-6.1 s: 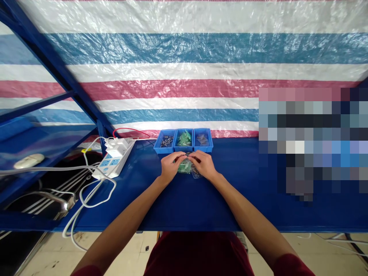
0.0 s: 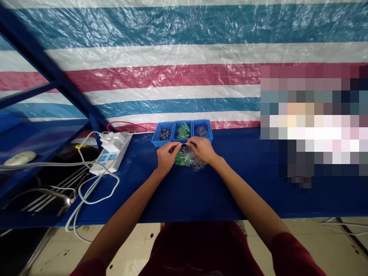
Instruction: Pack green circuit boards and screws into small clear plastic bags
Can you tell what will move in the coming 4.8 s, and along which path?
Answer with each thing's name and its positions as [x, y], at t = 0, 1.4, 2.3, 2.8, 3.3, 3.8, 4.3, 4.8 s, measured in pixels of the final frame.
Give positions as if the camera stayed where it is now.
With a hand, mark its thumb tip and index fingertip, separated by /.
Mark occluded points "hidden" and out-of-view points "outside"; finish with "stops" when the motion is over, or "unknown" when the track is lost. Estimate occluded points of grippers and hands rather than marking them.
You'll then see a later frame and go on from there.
small metal screw: [184, 144] [160, 129] hidden hidden hidden hidden hidden hidden
left hand: [181, 145]/[181, 145] [160, 133]/[158, 129] [184, 155]/[184, 153] [184, 149]/[183, 144] [184, 148]/[180, 156] [184, 147]/[183, 149] stops
right hand: [187, 144]/[187, 146] [191, 145]/[190, 151] [188, 154]/[187, 153] [190, 146]/[186, 147] [188, 150]/[183, 147] [193, 146]/[186, 142] [189, 147]/[186, 146] [190, 147]/[187, 147]

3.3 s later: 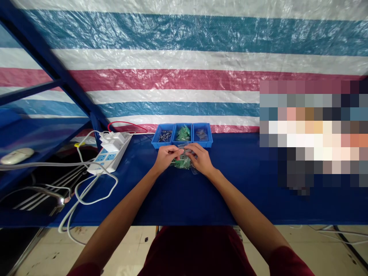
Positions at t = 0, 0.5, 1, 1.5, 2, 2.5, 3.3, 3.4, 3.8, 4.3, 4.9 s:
small clear plastic bag: [185, 152] [186, 150] [186, 153] [186, 153] [184, 154] [187, 149] [199, 137] [201, 136] [201, 135] [201, 135] hidden
left hand: [184, 151]/[179, 159] [184, 150]/[183, 151] [186, 151]/[186, 148] [183, 150]/[183, 149] [181, 145]/[179, 154] [184, 149]/[182, 146] [178, 144]/[179, 149] [180, 147]/[181, 149] [185, 158]/[185, 157] [178, 149]/[178, 150] [181, 147]/[180, 150]
right hand: [188, 153]/[183, 149] [194, 148]/[186, 144] [190, 149]/[186, 149] [190, 150]/[187, 149] [186, 156]/[182, 151] [193, 150]/[188, 142] [198, 141]/[199, 134] [198, 142]/[203, 132] [196, 147]/[192, 146] [195, 148]/[190, 146] [190, 149]/[188, 151]

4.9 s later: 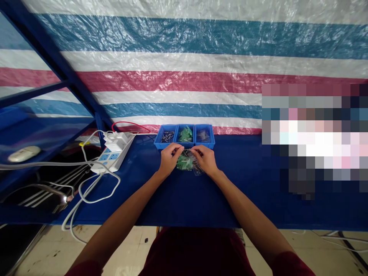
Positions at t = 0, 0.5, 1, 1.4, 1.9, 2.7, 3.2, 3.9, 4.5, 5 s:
right hand: [192, 150]/[190, 152] [192, 150]/[192, 154] [193, 149]/[194, 158] [195, 148]/[194, 156] [189, 154]/[188, 156] [192, 150]/[191, 153] stops

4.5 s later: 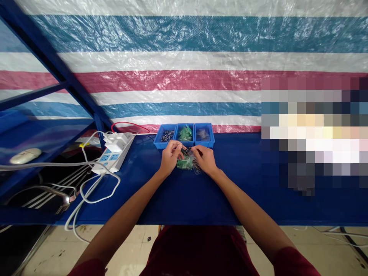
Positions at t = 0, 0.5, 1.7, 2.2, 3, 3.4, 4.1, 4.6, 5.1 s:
green circuit board in clear bag: hidden hidden hidden hidden hidden hidden [182, 160] [182, 158] [186, 151]
left hand: [182, 146]/[181, 147] [188, 151]/[187, 150] [187, 150]/[186, 150] [187, 151]/[186, 151] [187, 151]/[185, 152] [179, 144]/[179, 146] [182, 150]/[181, 151] [180, 149]/[181, 150] [186, 151]/[182, 154]
right hand: [193, 148]/[191, 153] [195, 147]/[191, 150] [191, 150]/[190, 152] [194, 147]/[191, 150] [192, 149]/[191, 153] [194, 147]/[191, 148] [183, 164]/[186, 156] [187, 158]/[186, 157] [189, 151]/[192, 155]

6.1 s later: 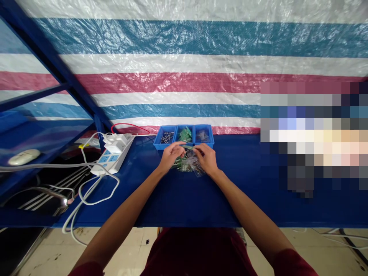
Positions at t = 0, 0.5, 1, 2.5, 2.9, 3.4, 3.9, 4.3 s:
green circuit board in clear bag: [187, 149] [186, 150] [183, 147] [186, 140] [188, 132] [189, 136] [186, 135] [186, 135]
left hand: [185, 149]/[185, 144] [185, 151]/[184, 150] [183, 148]/[180, 150] [183, 144]/[181, 144] [188, 132]/[186, 133] [188, 134]/[190, 128] [183, 138]/[188, 137] [183, 148]/[186, 148]
right hand: [195, 149]/[191, 150] [193, 151]/[192, 154] [194, 152]/[188, 144] [195, 148]/[193, 157] [194, 149]/[192, 157] [193, 149]/[192, 158] [192, 150]/[192, 158] [193, 154]/[193, 155]

